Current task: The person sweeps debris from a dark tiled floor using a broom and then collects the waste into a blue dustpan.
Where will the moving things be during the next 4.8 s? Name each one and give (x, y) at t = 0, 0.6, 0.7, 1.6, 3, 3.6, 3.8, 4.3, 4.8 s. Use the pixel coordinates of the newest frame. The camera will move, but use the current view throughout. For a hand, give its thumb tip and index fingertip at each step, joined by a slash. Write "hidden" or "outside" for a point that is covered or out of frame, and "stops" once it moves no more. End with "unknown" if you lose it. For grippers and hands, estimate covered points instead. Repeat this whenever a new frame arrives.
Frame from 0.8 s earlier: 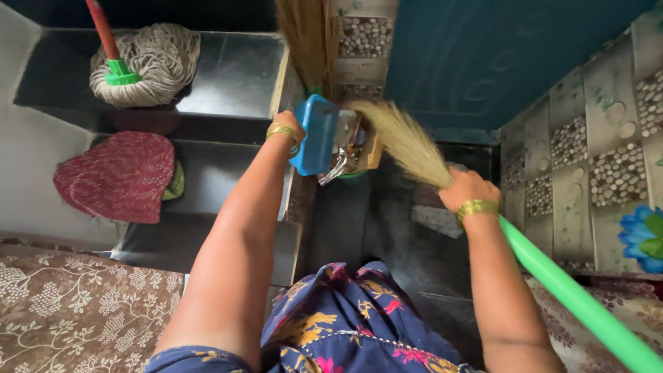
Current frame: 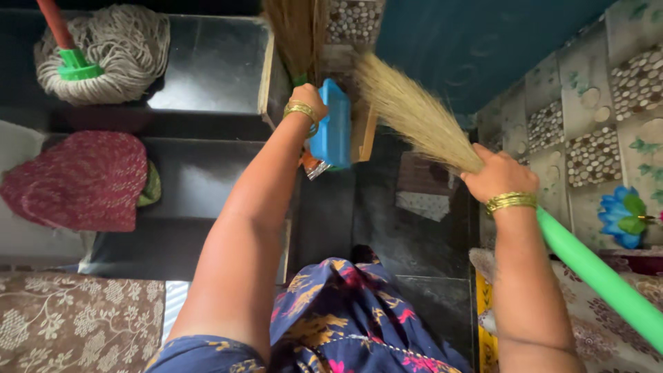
grass broom with green handle: (504, 185) (505, 176) (491, 168) (418, 220) outside outside outside outside outside
left hand: (322, 108)/(316, 101) (318, 111)/(291, 86) (332, 111)/(305, 89) (400, 168)/(398, 169) outside outside outside outside outside
right hand: (462, 175)/(476, 145) (460, 171)/(474, 138) (452, 162)/(465, 130) (395, 217)/(416, 184) outside outside outside outside outside

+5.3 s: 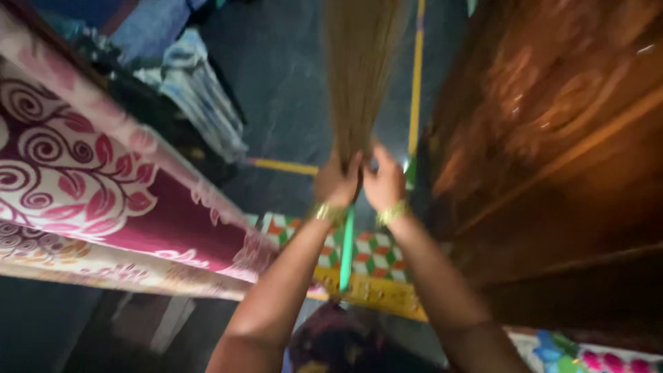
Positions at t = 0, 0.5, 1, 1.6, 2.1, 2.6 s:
grass broom with green handle: (353, 186) (313, 98) (336, 6) outside outside outside
left hand: (361, 152)/(344, 145) (325, 73)/(309, 52) outside outside outside outside
right hand: (363, 157)/(370, 134) (328, 80)/(336, 54) outside outside outside outside

